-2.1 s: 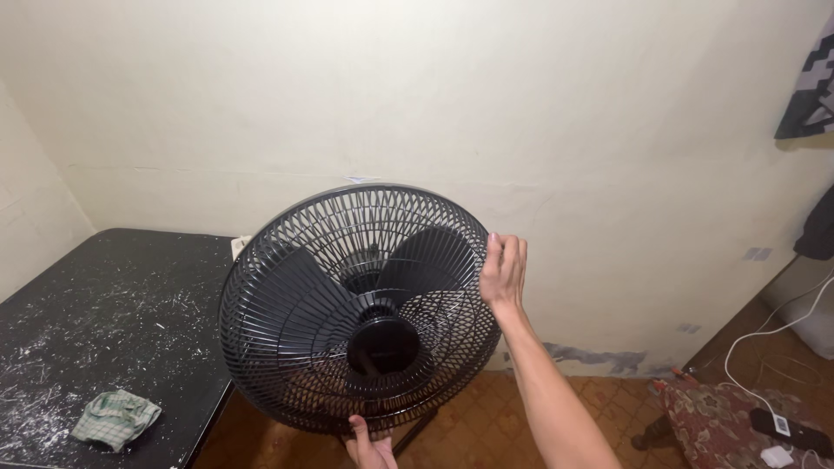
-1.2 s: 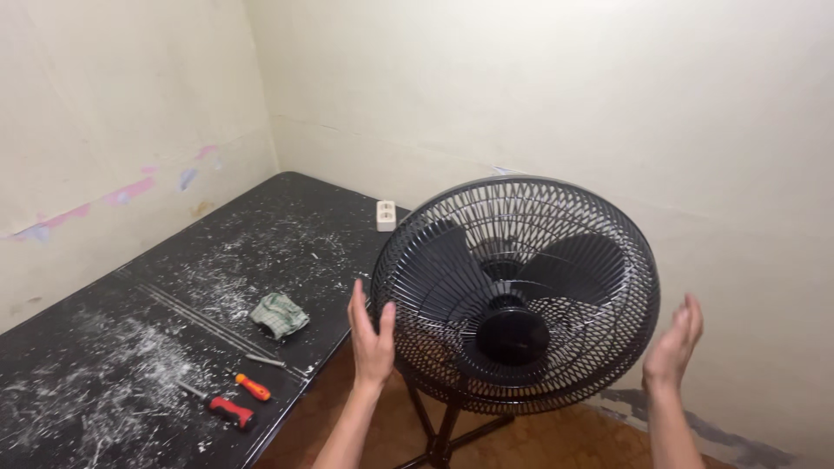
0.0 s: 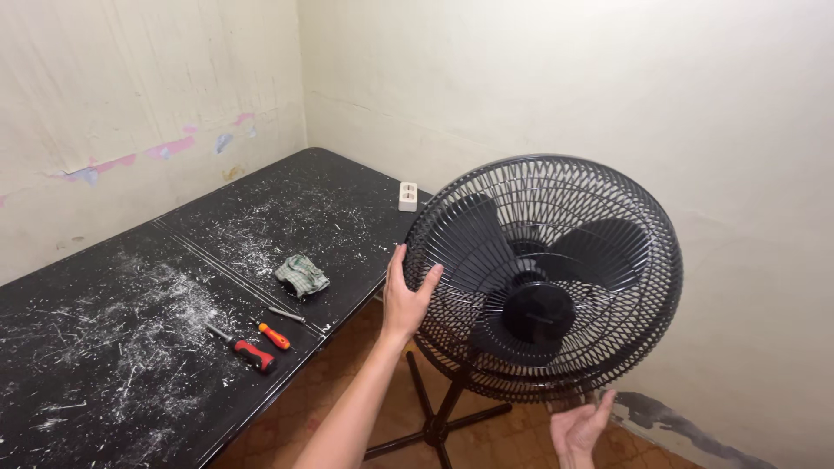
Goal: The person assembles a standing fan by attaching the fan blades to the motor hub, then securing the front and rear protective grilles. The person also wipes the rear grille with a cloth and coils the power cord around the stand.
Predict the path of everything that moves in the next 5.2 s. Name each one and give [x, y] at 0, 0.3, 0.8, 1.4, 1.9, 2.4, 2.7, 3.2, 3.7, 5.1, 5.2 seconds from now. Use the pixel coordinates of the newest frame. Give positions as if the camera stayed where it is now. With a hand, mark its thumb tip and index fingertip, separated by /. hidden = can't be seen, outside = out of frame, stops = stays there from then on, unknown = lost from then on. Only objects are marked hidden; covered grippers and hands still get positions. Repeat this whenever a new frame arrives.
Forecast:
black standing fan with round grille: [541, 280] [544, 281] [545, 282] [544, 281] [543, 280] [537, 275] [536, 276] [529, 280] [523, 293] [537, 275] [537, 276]
left hand: [440, 269]/[400, 244] [405, 265]/[408, 250] [428, 236]/[425, 223] [506, 215]/[453, 185] [491, 195]/[461, 196] [528, 180]/[493, 158] [584, 181]/[569, 149] [595, 195]/[588, 152] [588, 217]/[574, 174] [406, 328]/[411, 320] [393, 320]/[407, 308]
right hand: [613, 390]/[591, 369] [602, 380]/[586, 363] [607, 376]/[588, 360] [602, 375]/[587, 359] [599, 373]/[582, 360] [596, 370]/[579, 357] [593, 372]/[581, 366] [600, 371]/[582, 362] [608, 370]/[586, 362] [546, 406]/[498, 379] [549, 405]/[500, 381]

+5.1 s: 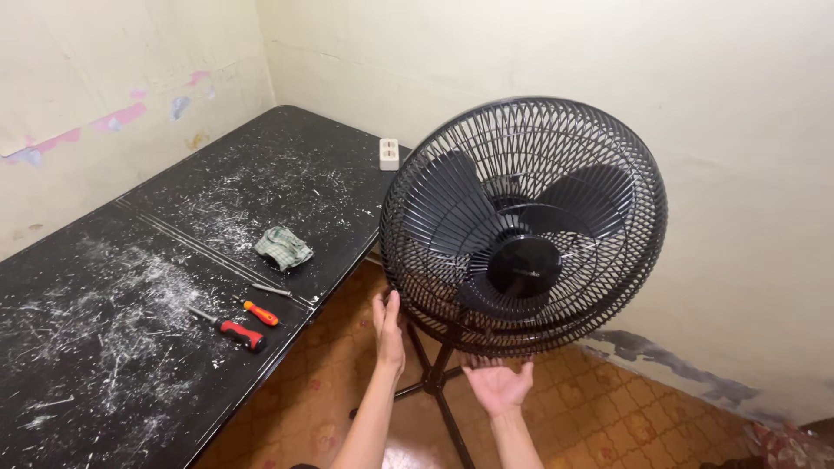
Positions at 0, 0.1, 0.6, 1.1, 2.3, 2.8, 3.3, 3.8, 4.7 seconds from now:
black standing fan with round grille: [523, 229] [523, 231] [532, 239] [535, 238] [533, 239] [524, 245] [499, 244] [516, 242] [513, 247]
left hand: [391, 295]/[396, 285] [377, 288]/[391, 273] [369, 248]/[377, 253] [424, 241]/[388, 216] [471, 147]/[449, 146] [490, 132]/[468, 137] [380, 264]/[359, 242] [419, 334]/[436, 327] [427, 336]/[444, 316]
right hand: [534, 356]/[486, 334] [537, 356]/[489, 336] [540, 353]/[500, 342] [539, 350]/[503, 342] [533, 345]/[499, 337] [524, 352]/[493, 339] [514, 345]/[482, 330] [528, 344]/[494, 327] [625, 303]/[598, 286]

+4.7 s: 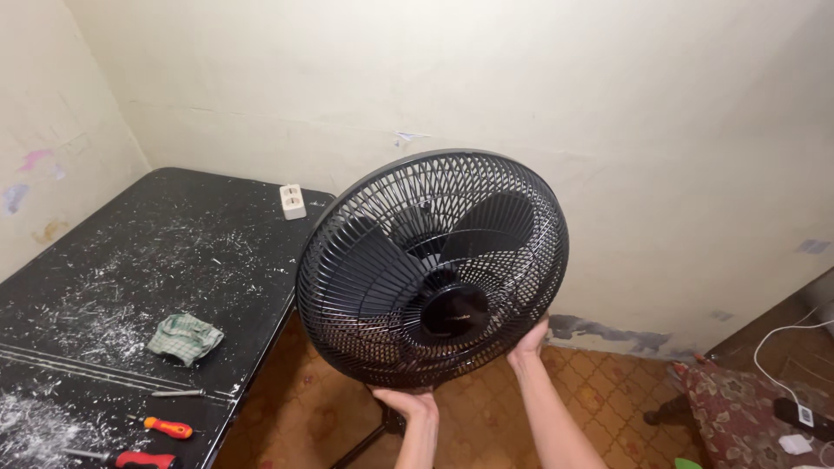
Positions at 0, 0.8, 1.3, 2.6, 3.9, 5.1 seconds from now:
black standing fan with round grille: [434, 270] [431, 261] [451, 259] [440, 268] [460, 262] [465, 264]
left hand: [367, 386]/[383, 356] [369, 380]/[383, 351] [390, 374]/[411, 358] [382, 377]/[405, 357] [397, 374]/[419, 353] [318, 350]/[329, 333]
right hand: [547, 300]/[521, 289] [560, 285]/[532, 277] [574, 276]/[551, 265] [556, 162]/[538, 164] [509, 175]/[510, 151] [515, 357]/[472, 352]

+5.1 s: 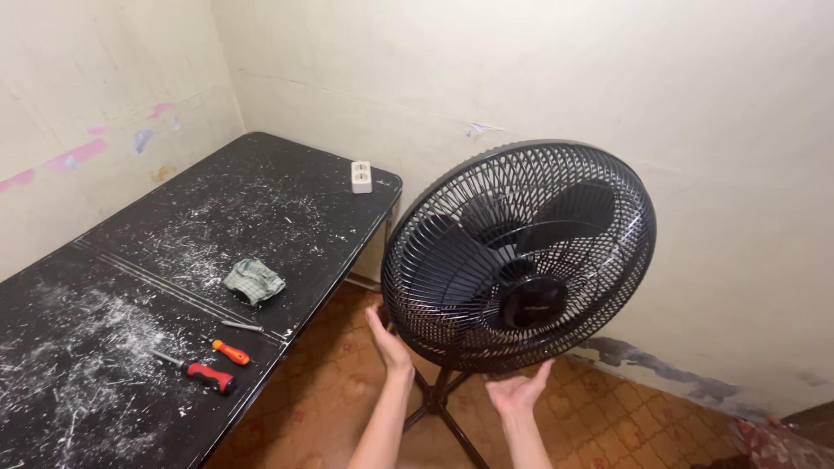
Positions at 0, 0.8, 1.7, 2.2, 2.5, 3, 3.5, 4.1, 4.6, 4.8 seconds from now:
black standing fan with round grille: [517, 258] [515, 254] [511, 251] [519, 254] [524, 254] [498, 256] stops
left hand: [366, 315]/[376, 302] [380, 327]/[392, 308] [362, 298]/[390, 277] [374, 295]/[397, 273] [377, 292]/[403, 279] [419, 356]/[445, 339] [420, 349]/[449, 332] [424, 345]/[452, 332] [356, 314]/[376, 293] [358, 304]/[376, 285]
right hand: [555, 358]/[510, 347] [545, 355]/[501, 336] [542, 356]/[514, 360] [545, 355]/[508, 350] [544, 356]/[505, 349] [532, 357]/[501, 343] [532, 366]/[510, 364] [613, 324]/[589, 311] [636, 297]/[603, 282] [630, 292]/[602, 277]

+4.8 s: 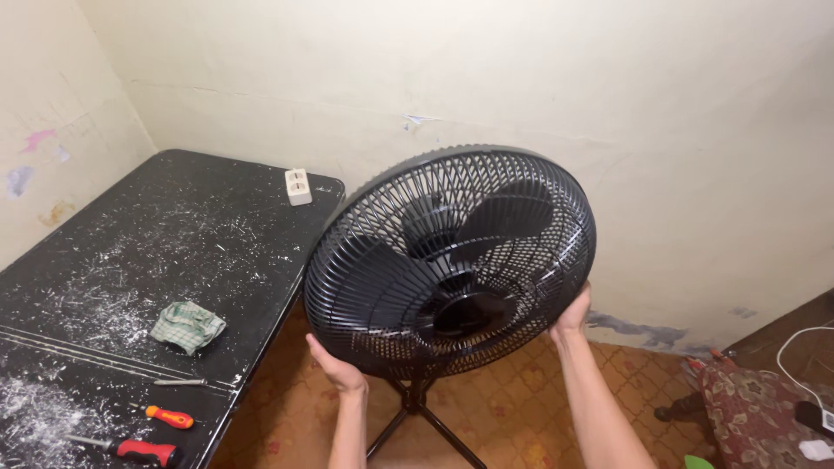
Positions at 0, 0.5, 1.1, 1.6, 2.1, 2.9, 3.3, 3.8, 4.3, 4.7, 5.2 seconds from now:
black standing fan with round grille: [450, 263] [454, 264] [456, 263] [453, 267] [456, 259] [458, 266] [462, 265] [463, 267] [465, 263] [467, 261] [460, 260]
left hand: [306, 340]/[325, 313] [310, 345]/[331, 320] [312, 345]/[332, 318] [308, 358]/[323, 329] [377, 361]/[386, 332] [445, 230]/[381, 142] [447, 230]/[389, 174] [442, 229]/[385, 185] [434, 227]/[385, 186] [441, 233]/[382, 181] [428, 235]/[366, 179]
right hand: [586, 274]/[557, 261] [585, 275]/[553, 262] [560, 301]/[535, 287] [554, 299]/[536, 284] [519, 312]/[504, 291] [484, 312]/[489, 299] [475, 309]/[488, 291] [537, 312]/[515, 287] [541, 303]/[523, 284] [568, 293]/[547, 277] [562, 288]/[543, 273]

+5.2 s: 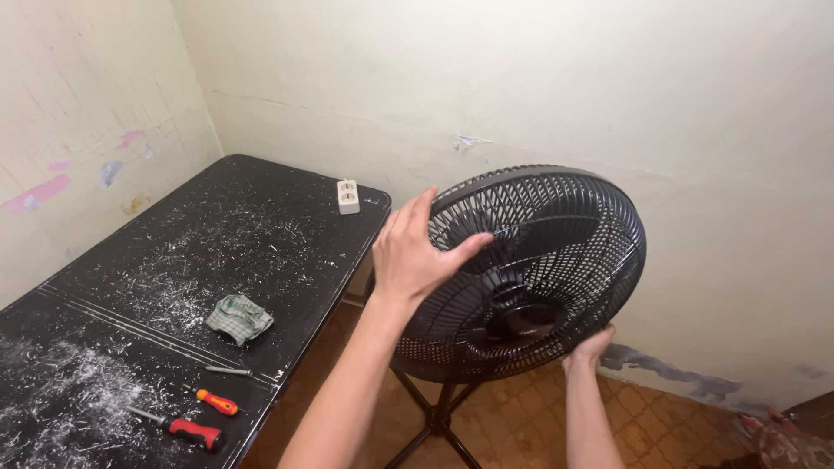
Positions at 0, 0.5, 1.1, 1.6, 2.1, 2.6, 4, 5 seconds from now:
black standing fan with round grille: [508, 275] [510, 282] [509, 278] [486, 253] [487, 246] [496, 264] [484, 269] [489, 279]
left hand: [488, 245]/[431, 189] [457, 251]/[397, 218] [442, 242]/[389, 201] [381, 263]/[357, 246] [359, 270]/[355, 266] [356, 301]/[374, 280] [404, 347]/[414, 316] [441, 243]/[400, 171]
right hand: [608, 316]/[589, 299] [656, 234]/[642, 224] [646, 242]/[642, 230] [629, 262]/[599, 248] [626, 267]/[601, 250] [591, 319]/[574, 296] [540, 331]/[518, 300] [632, 237]/[631, 208]

